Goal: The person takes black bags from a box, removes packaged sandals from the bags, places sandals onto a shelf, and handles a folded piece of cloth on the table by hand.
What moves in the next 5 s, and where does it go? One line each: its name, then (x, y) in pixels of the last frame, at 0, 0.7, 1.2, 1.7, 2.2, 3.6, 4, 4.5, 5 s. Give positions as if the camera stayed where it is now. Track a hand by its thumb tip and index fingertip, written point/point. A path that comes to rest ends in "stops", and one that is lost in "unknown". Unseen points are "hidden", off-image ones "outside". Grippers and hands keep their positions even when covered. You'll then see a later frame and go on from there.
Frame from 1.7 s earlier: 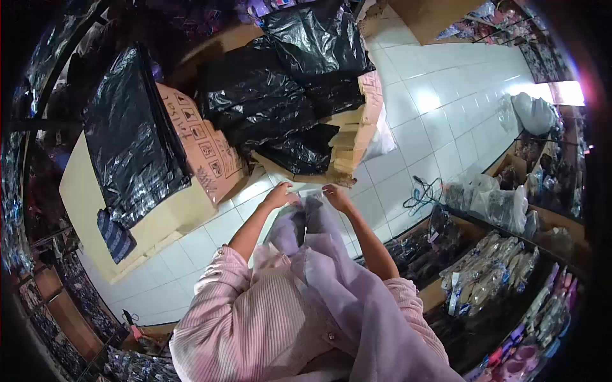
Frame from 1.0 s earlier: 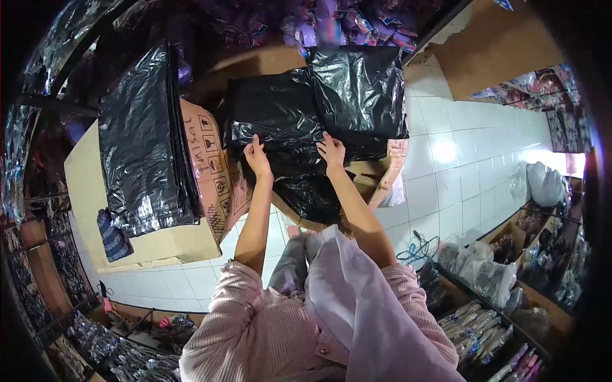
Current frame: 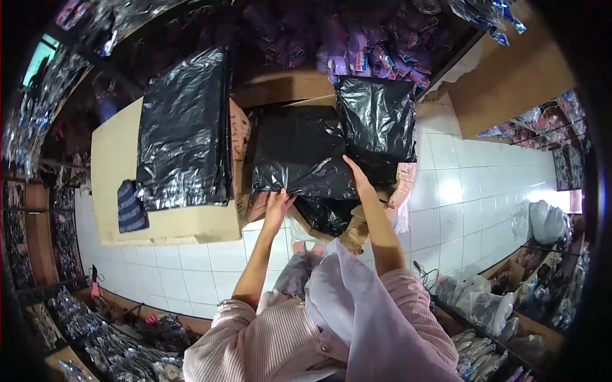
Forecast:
black plastic bag: (299, 153) (311, 180) (231, 221) (143, 192) (159, 175) (184, 109) (190, 108) (202, 103) (191, 109)
left hand: (283, 190)/(286, 182) (278, 226)/(291, 234) (189, 220)/(234, 212) (124, 216)/(149, 209) (115, 195)/(137, 189) (144, 118)/(150, 114) (143, 108)/(142, 100) (152, 87)/(153, 80) (164, 79)/(162, 70)
right hand: (345, 154)/(336, 158) (334, 184)/(338, 173) (240, 305)/(218, 279) (150, 276)/(123, 255) (166, 193)/(180, 182) (188, 97)/(201, 87) (200, 78)/(225, 66) (217, 46)/(223, 45) (172, 72)/(182, 62)

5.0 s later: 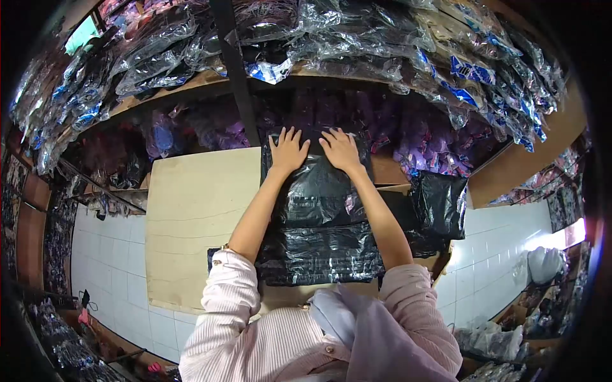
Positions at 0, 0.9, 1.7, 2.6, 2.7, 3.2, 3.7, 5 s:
black plastic bag: (316, 181) (313, 207) (320, 219) (326, 193) (326, 191) (327, 189) (329, 189) (326, 201)
black sandals in clear packaging: hidden hidden hidden hidden hidden hidden (329, 259) (320, 285)
left hand: (307, 143)/(297, 130) (283, 255)/(285, 248) (315, 237)/(316, 227) (321, 135)/(310, 120) (319, 134)/(307, 124) (318, 138)/(307, 137) (315, 142)/(306, 131) (307, 179)/(301, 163)
right hand: (321, 140)/(325, 131) (362, 240)/(363, 234) (339, 270)/(339, 253) (315, 245)/(320, 226) (316, 245)/(321, 227) (317, 256)/(326, 241) (326, 290)/(322, 271) (322, 322)/(320, 319)

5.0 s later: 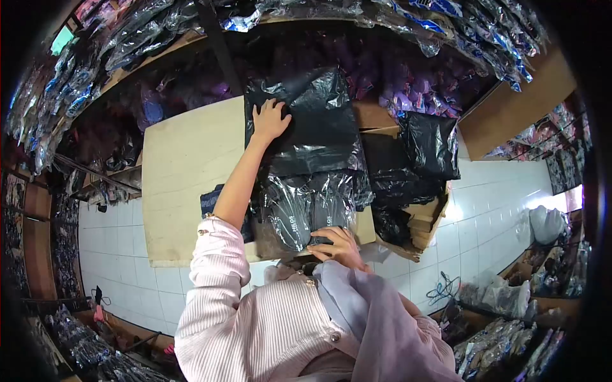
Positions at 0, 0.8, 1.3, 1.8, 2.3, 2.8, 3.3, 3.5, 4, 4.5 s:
black plastic bag: (306, 127) (298, 104) stops
black sandals in clear packaging: (308, 208) (311, 214) (311, 219) (312, 246) (313, 181) stops
folded blue striped cloth: (218, 208) (218, 208) (218, 208) (218, 208) (218, 208) (218, 208) (218, 208) (230, 215) (236, 217) (237, 214)
left hand: (288, 115)/(281, 102) (282, 246)/(259, 218) (286, 260)/(262, 228) (287, 291)/(262, 261) (285, 228)/(266, 194) (286, 213)/(267, 181) (263, 219)/(249, 194) (219, 223)/(205, 204) (213, 227)/(195, 204) (212, 225)/(208, 202)
right hand: (315, 252)/(312, 248) (342, 240)/(356, 216) (342, 257)/(355, 230) (341, 289)/(358, 264) (343, 224)/(359, 198) (341, 212)/(355, 188) (327, 210)/(343, 184) (274, 223)/(278, 198) (238, 225)/(247, 208) (237, 218)/(246, 206)

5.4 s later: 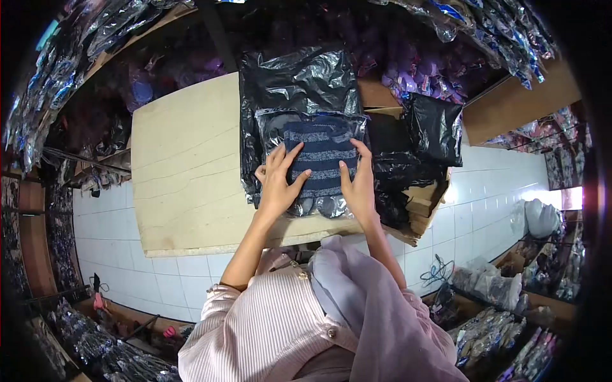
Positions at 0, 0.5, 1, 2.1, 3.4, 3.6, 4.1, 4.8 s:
folded blue striped cloth: (318, 156) (318, 158) (303, 148) (285, 125) (345, 126) (325, 141) (344, 188) (341, 201)
left hand: (310, 174)/(301, 146) (293, 169)/(277, 139) (274, 172)/(262, 148) (273, 170)/(264, 150) (272, 170)/(265, 149) (269, 170)/(264, 148) (259, 174)/(261, 156) (266, 190)/(264, 167)
right hand: (343, 162)/(354, 139) (304, 199)/(299, 160) (295, 174)/(283, 143) (274, 146)/(264, 124) (336, 139)/(344, 124) (306, 166)/(304, 143) (339, 223)/(328, 200) (343, 235)/(328, 219)

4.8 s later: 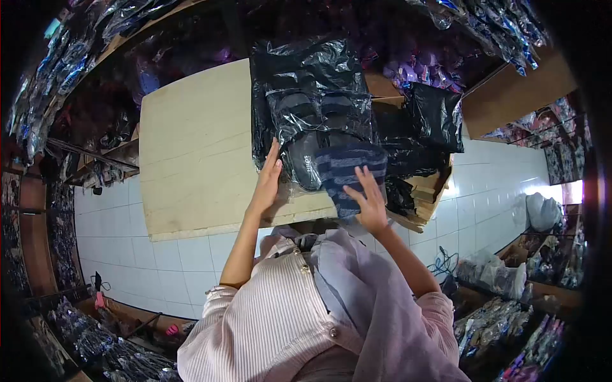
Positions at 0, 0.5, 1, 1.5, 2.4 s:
folded blue striped cloth: (350, 178) (298, 170) (304, 181) (334, 137) (258, 190)
left hand: (279, 160)/(277, 140) (245, 159)/(258, 144) (259, 164)/(265, 147) (292, 183)/(277, 153) (257, 198)/(257, 170)
right hand: (354, 209)/(340, 190) (303, 197)/(284, 183) (316, 209)/(302, 195) (325, 168)/(323, 141) (271, 193)/(268, 171)

